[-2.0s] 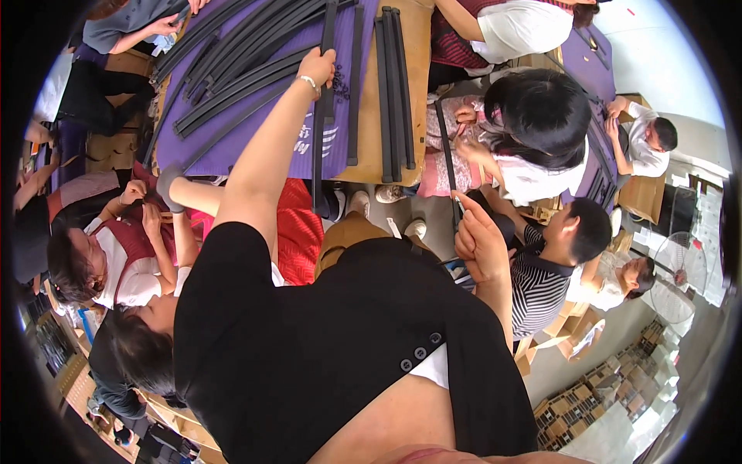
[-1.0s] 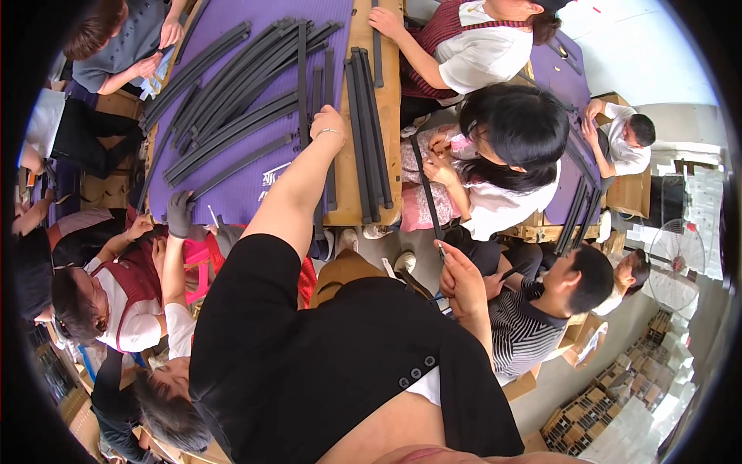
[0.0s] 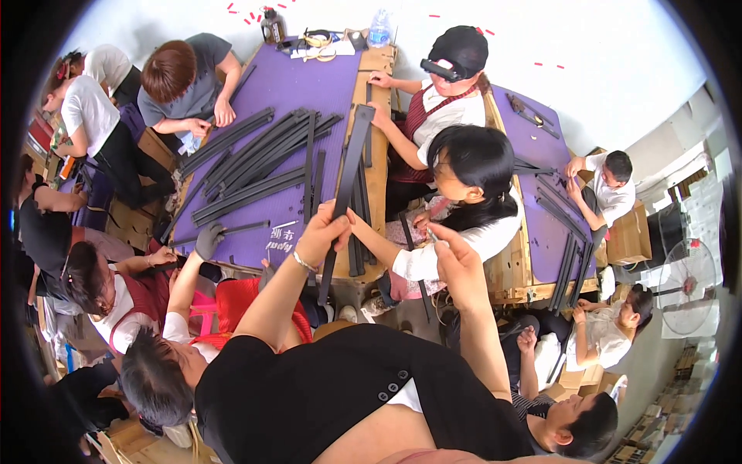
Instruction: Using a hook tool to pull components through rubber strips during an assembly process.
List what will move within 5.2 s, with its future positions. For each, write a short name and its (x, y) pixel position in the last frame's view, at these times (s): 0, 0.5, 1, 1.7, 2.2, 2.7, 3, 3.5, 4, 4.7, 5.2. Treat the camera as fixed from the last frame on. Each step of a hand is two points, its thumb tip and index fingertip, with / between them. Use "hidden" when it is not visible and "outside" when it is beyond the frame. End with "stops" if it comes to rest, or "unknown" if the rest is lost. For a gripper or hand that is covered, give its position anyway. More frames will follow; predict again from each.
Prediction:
metal hook tool: (431, 235) (436, 265) (426, 285) (415, 285) (407, 280) (398, 274) (420, 242) (551, 217) (588, 264) (569, 244) hidden
black rubber strip: (344, 195) (322, 232) (298, 195) (414, 300) stops
black rubber strip: (310, 165) (310, 165) (310, 165) (310, 165) (299, 162) (287, 154) (301, 138) (478, 257) (525, 304) (493, 275) (493, 271)
left hand: (346, 216)/(350, 220) (304, 149)/(306, 151) (326, 206)/(322, 204) (319, 187)/(301, 180) (304, 170)/(308, 176) (290, 162)/(303, 176) (306, 149)/(334, 163) (436, 256)/(435, 281) (476, 286)/(464, 309) (460, 273)/(447, 269) (461, 266)/(448, 269)
right hand: (437, 244)/(427, 228) (443, 272)/(433, 262) (428, 291)/(422, 284) (417, 289)/(413, 284) unknown

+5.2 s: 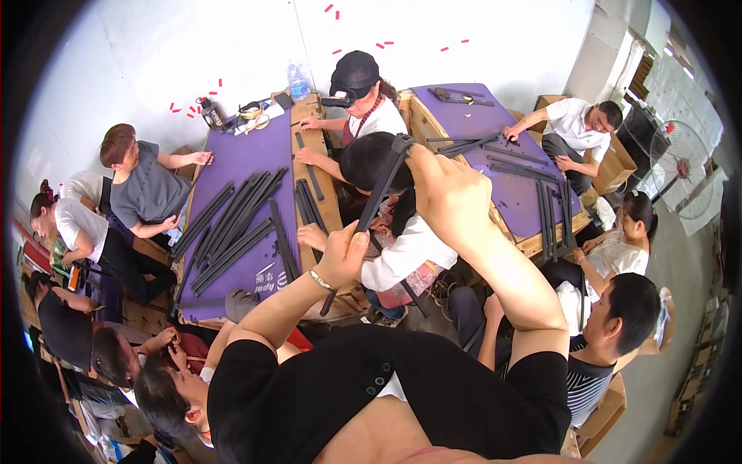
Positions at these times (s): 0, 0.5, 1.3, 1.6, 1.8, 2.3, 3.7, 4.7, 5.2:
metal hook tool: hidden hidden (377, 262) (382, 262) (384, 260) (382, 258) (371, 230) (365, 236) (367, 238)
black rubber strip: (368, 217) (309, 186) (268, 200) (267, 207) (262, 209) (256, 209) (248, 185) (226, 240) (229, 199)
left hand: (365, 232)/(364, 243) (316, 202)/(324, 214) (209, 166)/(233, 177) (194, 173)/(219, 182) (188, 176)/(213, 184) (187, 186)/(215, 192) (176, 182)/(227, 172) (321, 224)/(325, 243) (321, 195)/(325, 227)
right hand: (417, 163)/(419, 157) (431, 174)/(429, 159) (388, 268)/(384, 262) (390, 267)/(388, 261) (393, 267)/(392, 260) (387, 263)/(388, 256) (375, 233)/(368, 229) (369, 234)/(365, 244) (376, 252)/(376, 244)

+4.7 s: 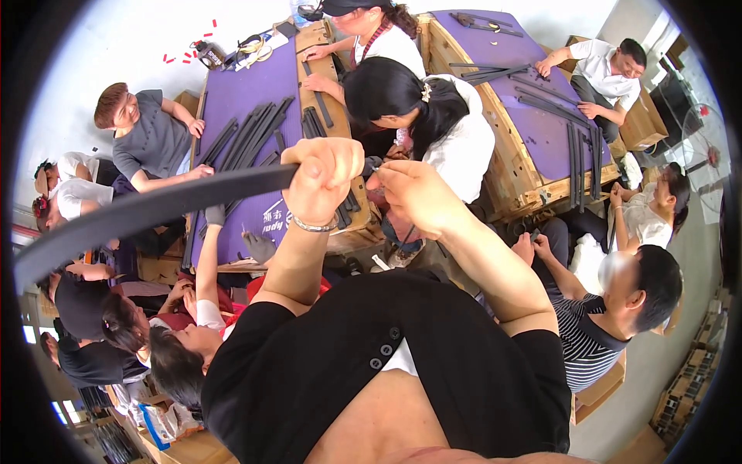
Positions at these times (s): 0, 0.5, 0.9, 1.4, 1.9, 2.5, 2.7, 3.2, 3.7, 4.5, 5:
metal hook tool: (376, 169) (378, 172) (380, 174) (385, 168) (350, 172) (311, 179) (309, 189) (308, 223) (337, 218) (313, 207) (306, 177)
black rubber strip: (203, 191) (205, 142) (201, 108) (202, 145) (193, 108) (189, 157) (185, 162) (173, 205) (178, 191) (169, 188) (176, 111)
left hand: (309, 162)/(320, 183) (311, 123)/(320, 162) (277, 99)/(292, 142) (301, 123)/(315, 156) (248, 91)/(260, 129) (209, 136)/(226, 176) (209, 158)/(231, 193) (196, 190)/(223, 224) (197, 167)/(218, 204) (195, 169)/(223, 200) (241, 174)/(253, 193)
right hand: (381, 168)/(376, 180) (389, 188)/(389, 179) (397, 187)/(401, 184) (412, 166)/(385, 174) (463, 175)/(440, 196) (310, 196)/(308, 187) (301, 211)/(301, 202) (309, 242)/(291, 234) (346, 222)/(349, 225) (315, 213)/(326, 221) (315, 184)/(322, 187)

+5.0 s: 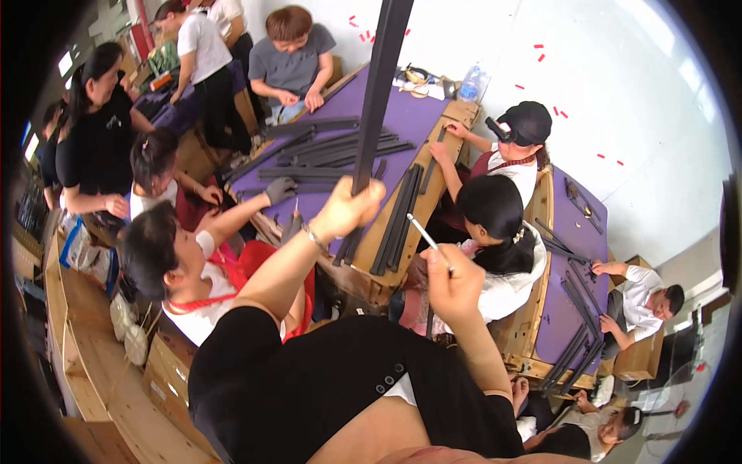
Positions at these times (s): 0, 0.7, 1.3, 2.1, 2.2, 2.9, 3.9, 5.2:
metal hook tool: (428, 239) (469, 198) (503, 152) (469, 146) (466, 148) (430, 290) (418, 292) (556, 353)
black rubber strip: (377, 93) (392, 156) (432, 205) (395, 208) (391, 203) (360, 210) (374, 202) (366, 214)
left hand: (378, 188)/(369, 207) (362, 256)/(341, 267) (363, 291)/(341, 288) (361, 289)/(345, 297) (360, 288)/(346, 294) (366, 233)/(350, 241) (367, 236)/(359, 231) (382, 289)/(379, 286)
right hand: (431, 250)/(430, 254) (461, 204)/(452, 198) (487, 161)/(479, 144) (456, 151)/(452, 151) (453, 149)/(450, 151) (427, 289)/(420, 293) (414, 290)/(408, 295) (529, 345)/(560, 320)

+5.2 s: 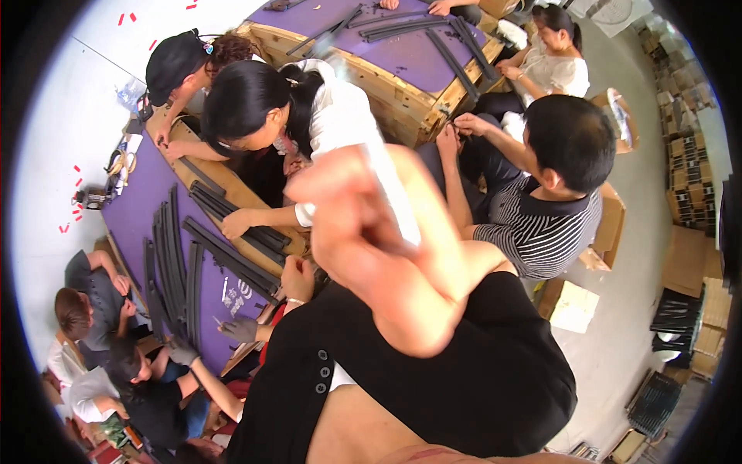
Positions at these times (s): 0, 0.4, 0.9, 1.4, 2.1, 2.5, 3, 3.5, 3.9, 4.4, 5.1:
metal hook tool: (392, 195) (633, 230) (674, 228) (657, 219) (649, 241) (581, 269) (374, 221) (357, 233) (342, 244) (311, 251) (326, 355)
left hand: (305, 261)/(301, 263) (346, 238)/(340, 239) (357, 243)/(352, 244) (349, 254)/(344, 256) (357, 247)/(351, 248) unknown
right hand: (350, 248)/(317, 186) (628, 241)/(605, 149) (693, 326)/(693, 168) (636, 357)/(643, 342) (631, 343)/(635, 368) (582, 321)/(527, 350) (373, 232)/(378, 233) (374, 252)/(380, 249) (353, 228)/(354, 235) (319, 234)/(322, 243) (314, 337)/(326, 342)

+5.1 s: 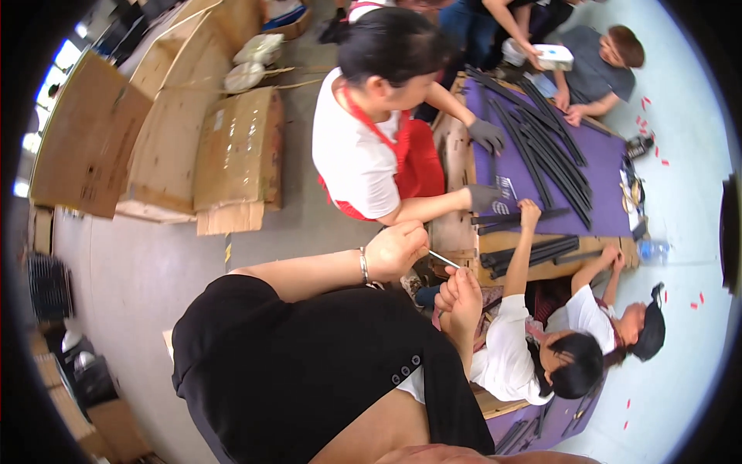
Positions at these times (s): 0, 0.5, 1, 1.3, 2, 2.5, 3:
metal hook tool: (444, 260) (328, 206) (230, 143) (221, 132) (225, 114) (231, 148) (244, 178)
left hand: (425, 251)/(421, 248) (314, 204)/(309, 206) (218, 142)/(214, 151) (209, 133)/(210, 142) (214, 119)/(218, 130) (239, 118)/(236, 123) (256, 141)/(260, 147)
right hand: (463, 269)/(450, 271) (362, 206)/(350, 213) (244, 138)/(239, 146) (234, 125)/(230, 133) (238, 105)/(233, 115) (341, 272)/(343, 274) (354, 303)/(353, 302)

